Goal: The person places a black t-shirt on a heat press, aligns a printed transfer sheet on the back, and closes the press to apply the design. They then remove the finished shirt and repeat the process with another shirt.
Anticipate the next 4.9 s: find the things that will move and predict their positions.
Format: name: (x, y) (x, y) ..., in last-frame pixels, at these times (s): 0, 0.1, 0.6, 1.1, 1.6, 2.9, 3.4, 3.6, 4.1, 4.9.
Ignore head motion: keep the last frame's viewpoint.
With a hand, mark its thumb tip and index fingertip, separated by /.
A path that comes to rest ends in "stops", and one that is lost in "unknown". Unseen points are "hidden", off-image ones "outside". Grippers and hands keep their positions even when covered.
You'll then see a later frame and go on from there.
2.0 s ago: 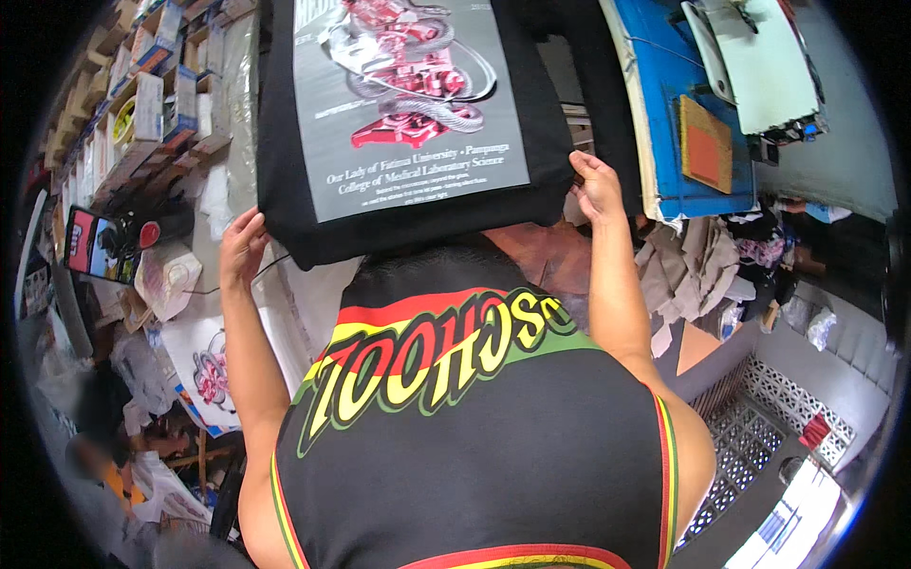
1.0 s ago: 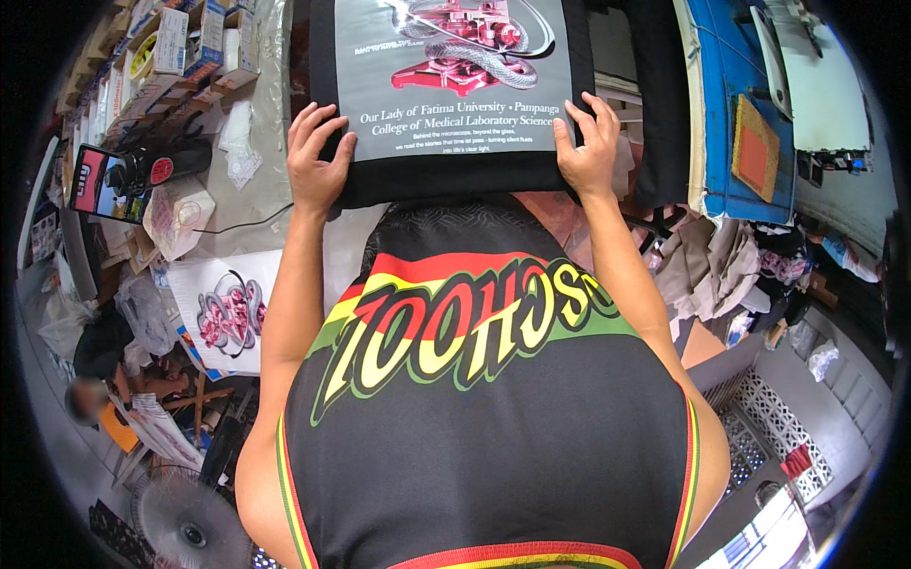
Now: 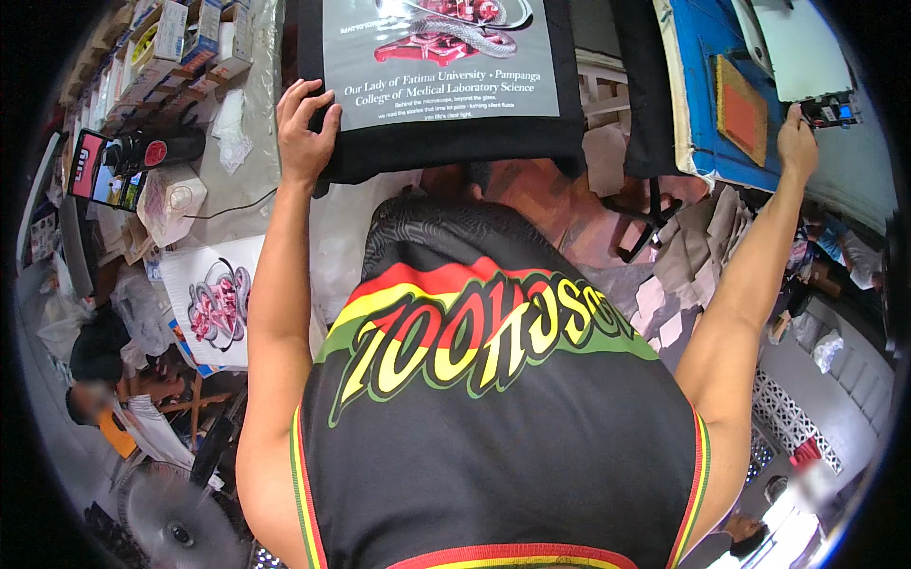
blue heat press head with control panel: (762, 71) (751, 65) (634, 28) outside outside stops
black t-shirt with Medical Technology print: (645, 85) (645, 85) (645, 85) (645, 85) (645, 85) (716, 164) (691, 260) (719, 258) (717, 223) (698, 48)
left hand: (334, 107)/(331, 94) (335, 105)/(331, 93) (336, 104)/(330, 94) (288, 154)/(287, 151) (342, 248)/(342, 247) (724, 226)/(719, 193) (694, 244)/(723, 256) (729, 249)/(749, 232) (653, 193)/(669, 184) outside
right hand: (793, 104)/(794, 117) (788, 96)/(789, 109) (672, 37)/(690, 37) outside (393, 20)/outside (804, 269)/(787, 255) (733, 281)/(726, 272) (759, 288)/(753, 281) (781, 269)/(780, 257) (790, 37)/(787, 34)

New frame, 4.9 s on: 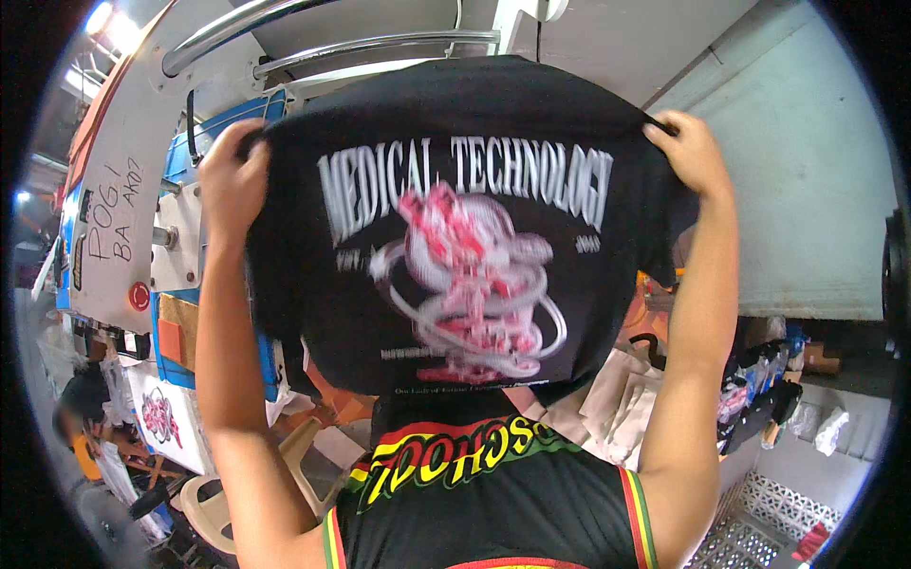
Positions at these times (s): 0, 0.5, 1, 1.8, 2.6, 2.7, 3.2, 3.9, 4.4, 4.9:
black t-shirt with Medical Technology print: (463, 242) (464, 241) (471, 241) (469, 247) (490, 322) (489, 398) outside outside outside outside
left hand: (259, 139)/(258, 125) (333, 113)/(333, 108) (449, 145)/(451, 123) (370, 103)/(364, 100) (249, 199)/(240, 170) (211, 247)/(200, 223) (82, 461)/(69, 416) (233, 508)/(216, 520) (241, 486)/(233, 470) (235, 469)/(231, 462)
right hand: (650, 131)/(653, 126) (573, 105)/(573, 106) (468, 148)/(469, 125) (562, 105)/(560, 108) (721, 193)/(730, 170) (741, 245)/(753, 227) unknown

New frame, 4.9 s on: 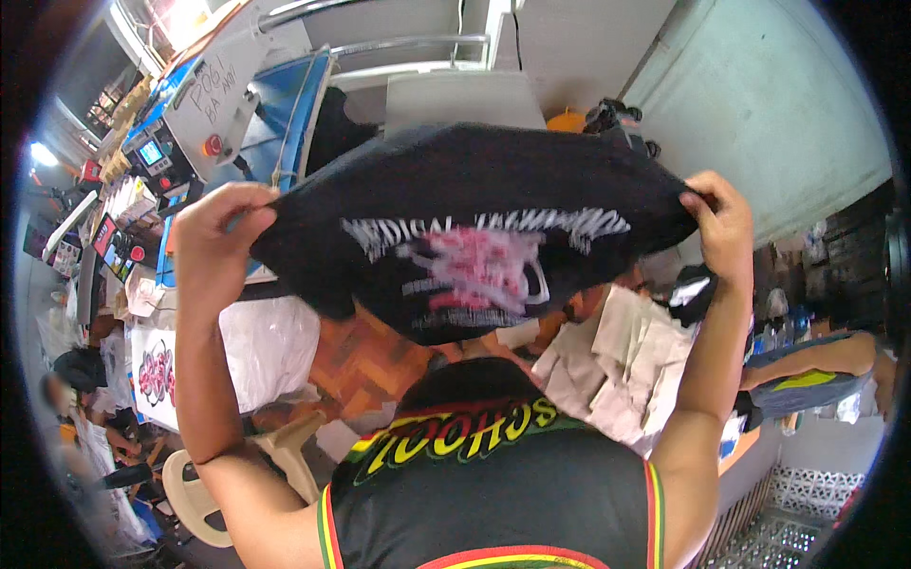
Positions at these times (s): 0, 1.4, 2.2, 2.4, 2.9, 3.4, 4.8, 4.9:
black t-shirt with Medical Technology print: (473, 242) (467, 176) (467, 199) (470, 183) stops
left hand: (267, 214)/(271, 196) (367, 85)/(360, 86) (377, 91)/(371, 96) (438, 101)/(438, 90) (399, 106)/(399, 100) (365, 229)/(365, 238) (370, 149)/(377, 165) (370, 153)/(375, 165)
right hand: (687, 204)/(673, 191) (542, 80)/(544, 80) (535, 93)/(541, 95) (484, 101)/(487, 87) (504, 103)/(509, 97) (579, 217)/(570, 229) (554, 126)/(551, 141) (559, 132)/(549, 146)

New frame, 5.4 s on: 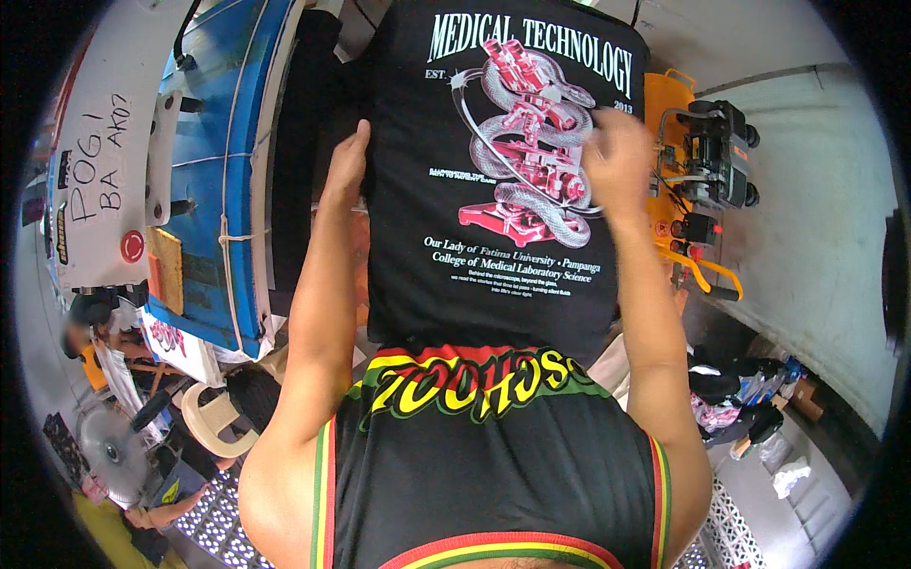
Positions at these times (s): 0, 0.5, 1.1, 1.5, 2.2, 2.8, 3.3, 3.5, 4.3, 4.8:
black t-shirt with Medical Technology print: (501, 168) (493, 175) (502, 195) (502, 195) (505, 172) (504, 171) (498, 169) (501, 160) (511, 158) (514, 157)
left hand: (366, 125)/(374, 135) (359, 209)/(372, 208) (369, 235)/(360, 222) (405, 178)/(395, 146) (371, 166)/(377, 171) (379, 155)/(378, 154) (371, 85)/(388, 88) (371, 71)/(373, 72) (417, 1)/(404, 10) (518, 37)/(525, 18)
right hand: (586, 140)/(598, 119) (474, 190)/(473, 143) (547, 215)/(553, 191) (498, 251)/(502, 226) (439, 184)/(435, 153) (437, 184)/(429, 152) (417, 149)/(409, 116) (408, 127)/(401, 97) (637, 43)/(639, 55) (539, 48)/(550, 23)

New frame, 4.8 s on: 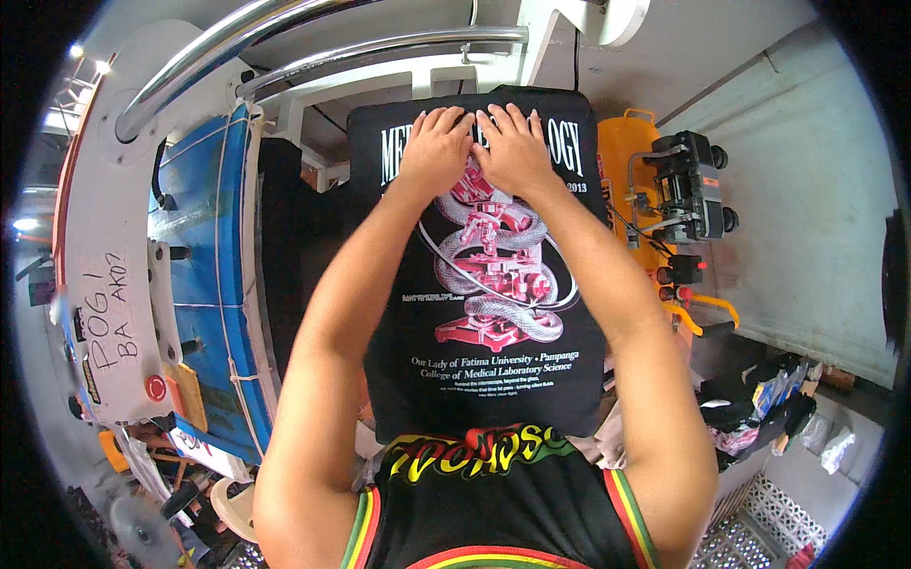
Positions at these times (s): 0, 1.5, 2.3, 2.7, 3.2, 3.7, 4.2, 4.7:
black t-shirt with Medical Technology print: (481, 259) (475, 298) (454, 300) (469, 285) (460, 300) (469, 298) (468, 293) (466, 306)
left hand: (461, 135)/(464, 112) (373, 313)/(380, 310) (349, 314)/(361, 307) (389, 314)/(392, 314) (390, 320)/(390, 317) (365, 324)/(369, 323) (362, 320)/(372, 321) (351, 329)/(359, 325)
right hand: (484, 141)/(490, 109) (428, 368)/(430, 329) (401, 342)/(390, 318) (403, 334)/(385, 308) (406, 335)/(388, 307) (386, 345)/(372, 319) (418, 342)/(413, 311) (432, 348)/(430, 315)

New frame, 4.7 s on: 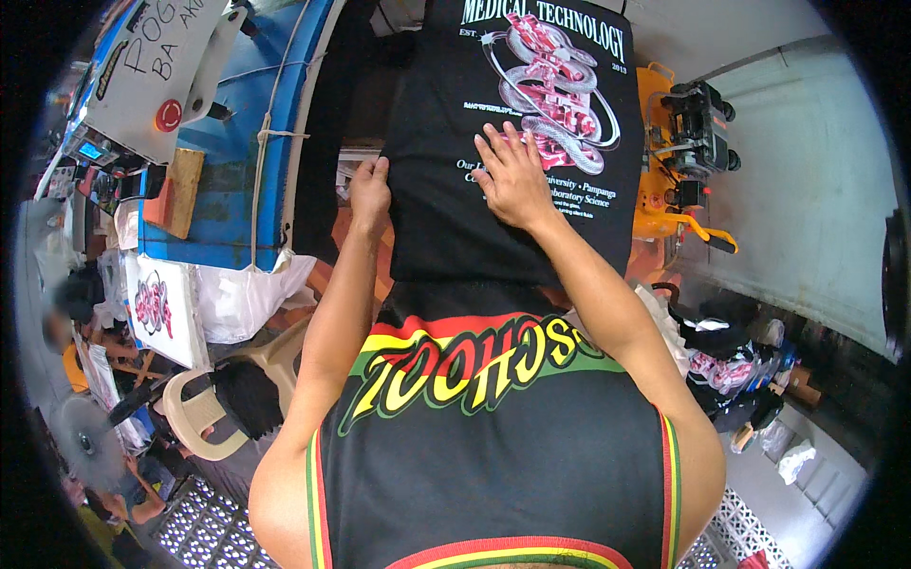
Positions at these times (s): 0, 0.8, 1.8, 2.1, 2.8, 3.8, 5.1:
black t-shirt with Medical Technology print: (515, 139) (521, 143) (516, 144) (519, 144) (521, 137) (530, 122) (526, 149)
left hand: (385, 156)/(391, 159) (401, 164)/(399, 165) (392, 166)/(383, 158) (390, 157)/(397, 157) (398, 93)/(404, 96) (459, 86)/(444, 55) (157, 178)/(136, 179)
right hand: (476, 171)/(480, 139) (486, 186)/(488, 157) (485, 200)/(485, 171) (483, 200)/(483, 171) (455, 148)/(454, 119) (600, 137)/(617, 118) (469, 260)/(500, 217)

